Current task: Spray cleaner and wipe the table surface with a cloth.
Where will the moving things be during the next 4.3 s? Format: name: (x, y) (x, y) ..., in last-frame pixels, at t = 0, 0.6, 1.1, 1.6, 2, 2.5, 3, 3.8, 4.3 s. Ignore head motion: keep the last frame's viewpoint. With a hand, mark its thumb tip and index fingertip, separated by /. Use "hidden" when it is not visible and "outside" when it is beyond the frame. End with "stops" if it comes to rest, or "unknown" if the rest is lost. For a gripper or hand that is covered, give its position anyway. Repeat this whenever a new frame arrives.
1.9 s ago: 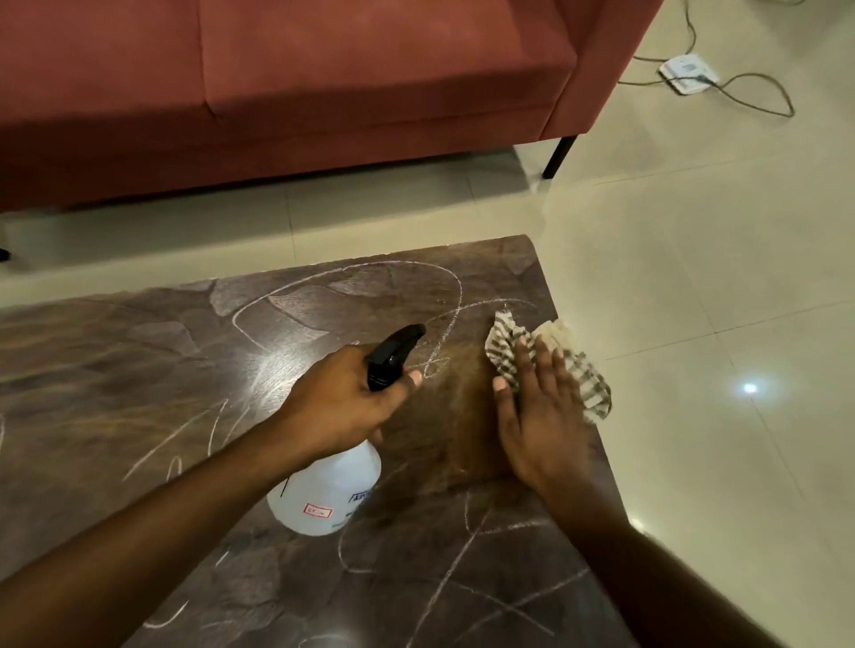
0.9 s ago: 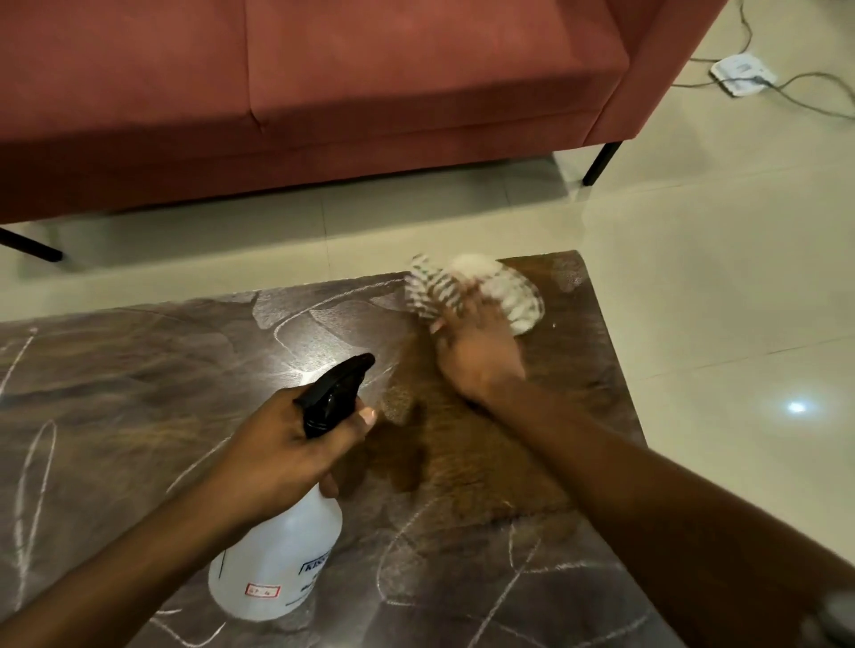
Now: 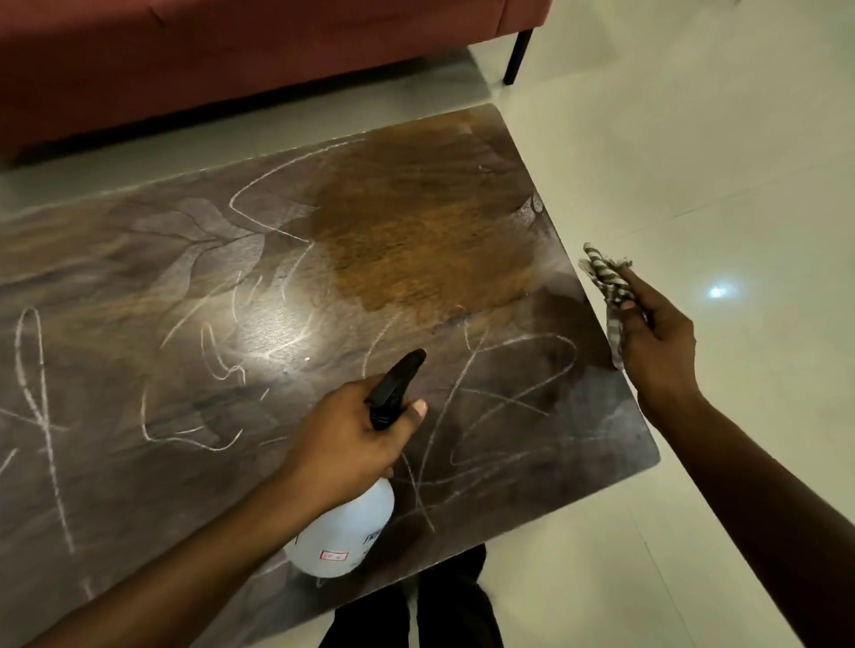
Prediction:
white spray bottle with black nozzle: (347, 510) (415, 636) (474, 642) (503, 641) (441, 641) outside (306, 631) (235, 561) (199, 456)
green and white checked cloth: (609, 291) (560, 317) (526, 246) (577, 361) (595, 383) (501, 376) (437, 502) (436, 294) (336, 330)
left hand: (425, 403)/(412, 411) (501, 527)/(471, 541) (549, 523)/(533, 510) (568, 517)/(539, 518) (506, 512)/(487, 516) (400, 509)/(391, 526) (351, 487)/(336, 521) (280, 424)/(279, 435) (236, 332)/(236, 346)
right hand: (623, 302)/(617, 266) (571, 339)/(560, 303) (530, 279)/(510, 244) (600, 419)/(567, 381) (604, 414)/(574, 379) (516, 416)/(474, 390) (476, 522)/(421, 519) (440, 329)/(414, 295) (354, 369)/(310, 360)

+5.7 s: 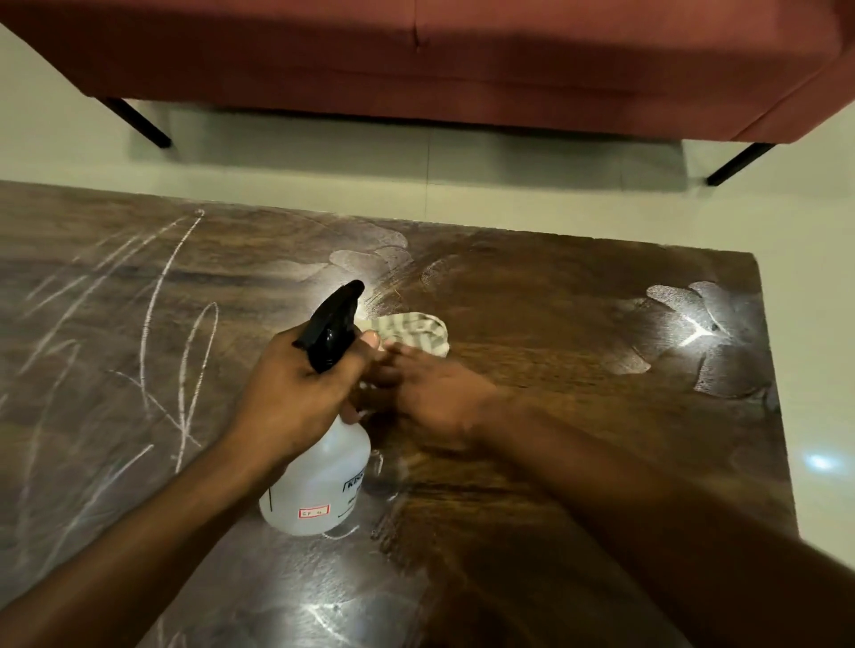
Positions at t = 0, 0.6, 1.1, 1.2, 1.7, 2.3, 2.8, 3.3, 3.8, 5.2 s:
white spray bottle with black nozzle: (319, 462) (207, 501) (79, 527) (71, 520) (81, 576) outside outside outside outside outside
green and white checked cloth: (405, 342) (380, 290) (436, 238) (343, 254) (474, 285) (514, 399) (293, 571) (544, 564) outside (404, 512)
left hand: (373, 329)/(370, 327) (267, 362)/(267, 364) (145, 370)/(136, 377) (134, 366)/(123, 383) (166, 428)/(170, 434) (132, 642)/outside outside outside outside outside
right hand: (385, 420)/(348, 393) (357, 339)/(330, 295) (386, 255)/(386, 215) (317, 294)/(303, 256) (449, 318)/(448, 277) (487, 426)/(483, 375) outside/(220, 614) (490, 588)/(497, 521) outside (385, 544)/(380, 480)

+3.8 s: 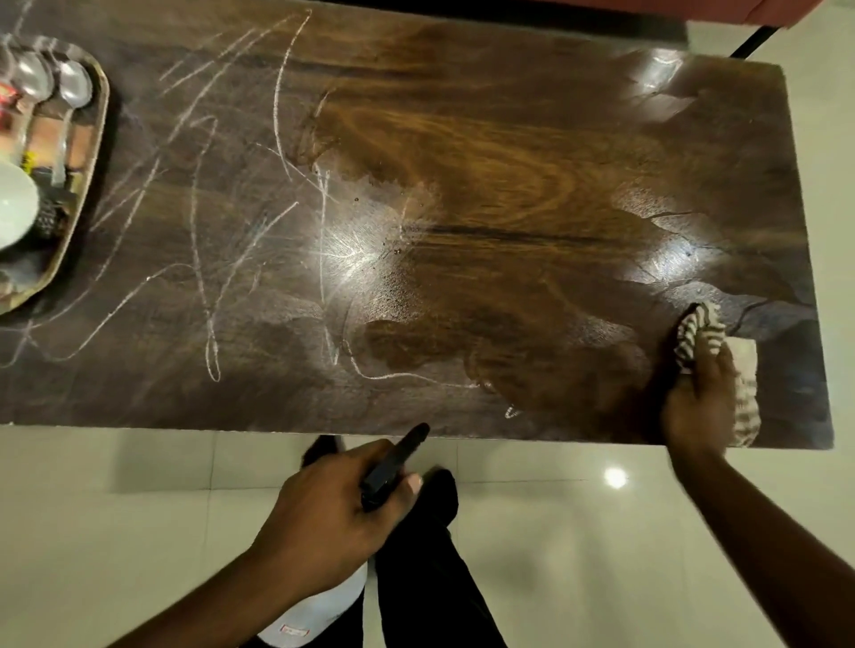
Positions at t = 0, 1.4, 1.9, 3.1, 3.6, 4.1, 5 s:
white spray bottle with black nozzle: (323, 596) (227, 494) (232, 443) (218, 234) (235, 199) (179, 209) (127, 312)
green and white checked cloth: (719, 370) (520, 239) (346, 356) (404, 127) (415, 2) (257, 41) (202, 5)
left hand: (417, 469)/(399, 468) (279, 362)/(278, 361) (280, 308)/(274, 310) (233, 82)/(230, 110) (244, 46)/(247, 68) (177, 58)/(181, 81) (130, 161)/(121, 170)
right hand: (686, 380)/(699, 346) (505, 268)/(496, 222) (363, 399)/(320, 373) (377, 184)/(359, 141) (390, 20)/outside (267, 75)/(243, 60) (204, 51)/(170, 15)

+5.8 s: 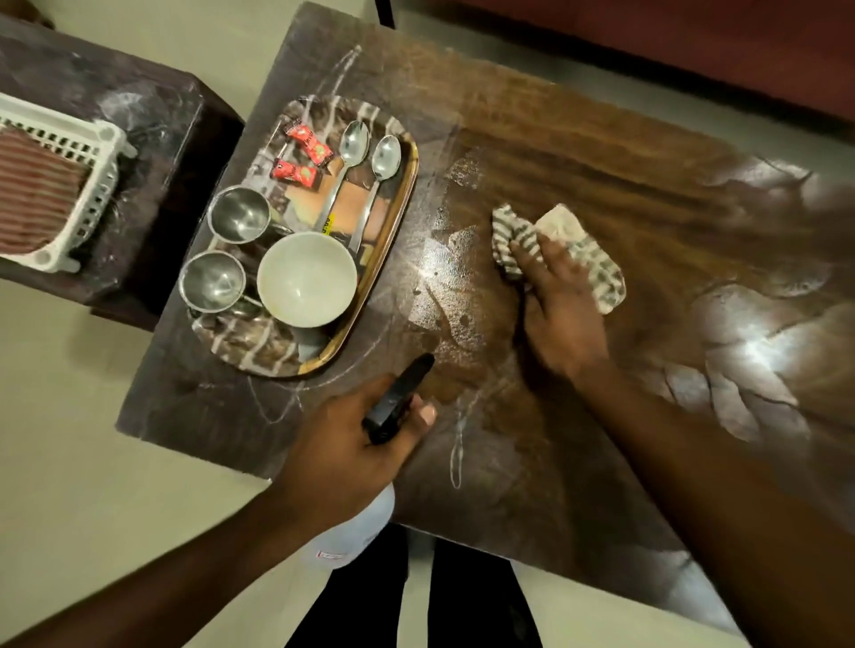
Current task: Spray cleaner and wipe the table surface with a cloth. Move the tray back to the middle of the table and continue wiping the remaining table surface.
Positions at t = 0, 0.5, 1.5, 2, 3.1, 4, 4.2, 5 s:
white spray bottle with black nozzle: (351, 518) (327, 608) (349, 625) (362, 472) (360, 456) stops
green and white checked cloth: (558, 257) (477, 439) (575, 489) (480, 387) (477, 398) stops
left hand: (428, 403)/(414, 392) (416, 506)/(410, 493) (419, 537)/(406, 549) (404, 461)/(384, 418) (221, 376)/(225, 371) (223, 359)/(205, 341) (182, 347)/(168, 320) unknown
right hand: (531, 286)/(517, 242) (488, 485)/(452, 447) (532, 529)/(523, 463) (459, 420)/(444, 366) (380, 118)/(387, 110) (403, 126)/(389, 115) (438, 115)/(416, 96) unknown

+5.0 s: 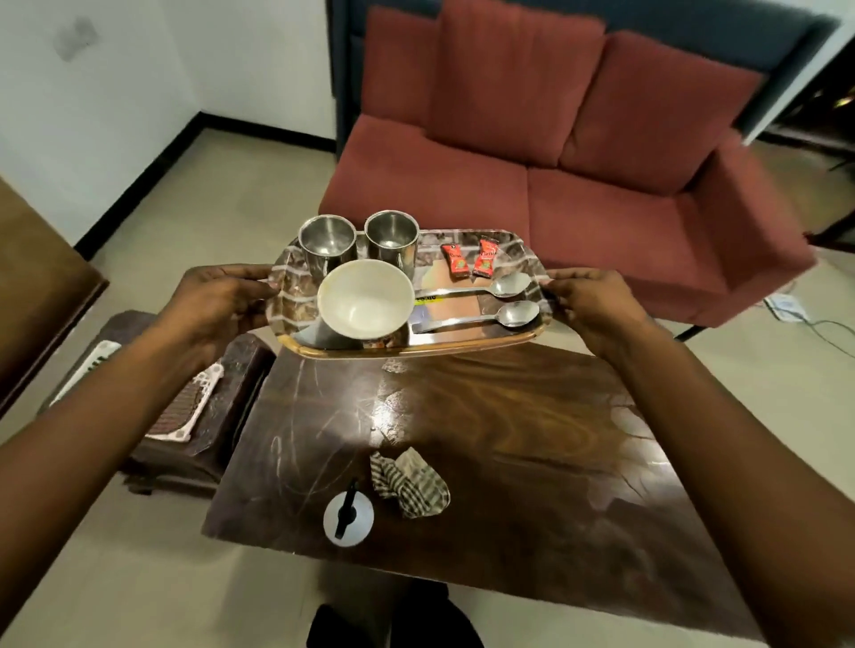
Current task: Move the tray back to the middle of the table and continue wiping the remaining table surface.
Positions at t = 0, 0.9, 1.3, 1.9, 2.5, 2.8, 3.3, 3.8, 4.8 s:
white spray bottle with black nozzle: (349, 517) (349, 517) (349, 517) (349, 517) (349, 517) (349, 517) (349, 517) (349, 517) (329, 427)
green and white checked cloth: (410, 482) (410, 482) (410, 482) (410, 482) (410, 482) (410, 482) (410, 482) (405, 476) (406, 378)
patterned tray with cups, bowl, spoons and candies: (409, 293) (554, 385) (545, 409) (532, 431) stops
left hand: (272, 298)/(288, 284) (467, 368)/(478, 354) (474, 390)/(477, 378) (469, 416)/(472, 404) (469, 414)/(467, 406) (449, 401)/(453, 401) (333, 441)/(344, 440) (365, 532)/(362, 472) (351, 361)/(346, 377)
right hand: (547, 290)/(539, 287) (658, 406)/(654, 401) (629, 432)/(630, 429) (606, 446)/(604, 444) (602, 448)/(603, 446) (616, 435)/(615, 427) (448, 460)/(437, 441) (396, 501)/(388, 470) (390, 389)/(392, 366)

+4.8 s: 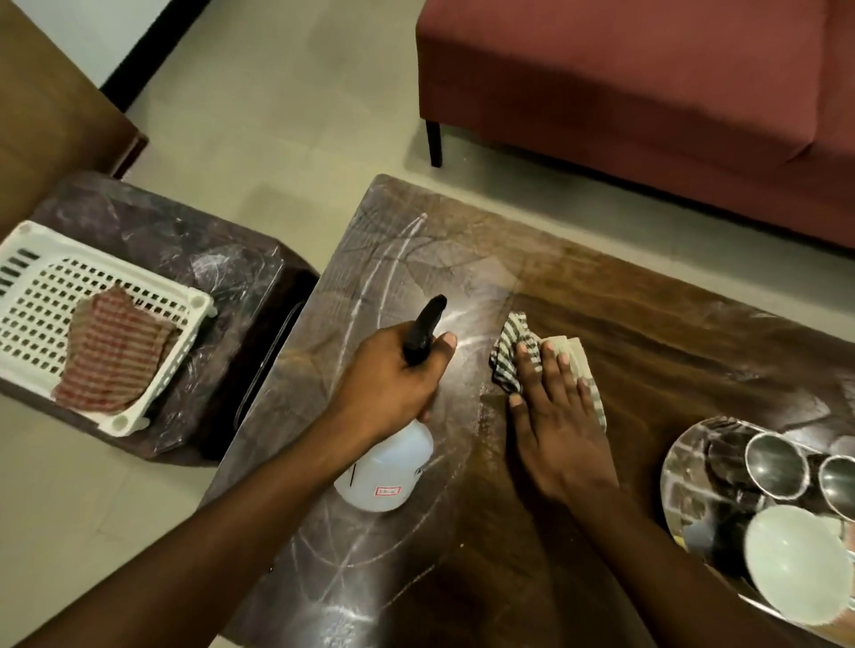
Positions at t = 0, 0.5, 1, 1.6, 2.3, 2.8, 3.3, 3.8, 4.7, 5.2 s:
white spray bottle with black nozzle: (389, 452) (341, 446) (292, 465) (284, 473) (250, 551) outside outside outside outside outside
green and white checked cloth: (546, 367) (556, 277) (456, 214) (395, 197) (503, 368) (563, 470) (560, 484) outside (460, 443) (300, 558)
left hand: (451, 337)/(436, 372) (383, 323)/(376, 354) (338, 339)/(328, 359) (323, 342)/(320, 354) (341, 449)/(332, 457) (325, 566)/(313, 583) outside outside outside (199, 612)/(195, 612)
right hand: (520, 396)/(528, 345) (505, 282)/(524, 244) (425, 227)/(432, 194) (359, 215)/(352, 185) (487, 399)/(478, 352) (526, 501)/(535, 448) (523, 519)/(530, 466) outside (430, 484)/(434, 426) (260, 636)/(221, 596)

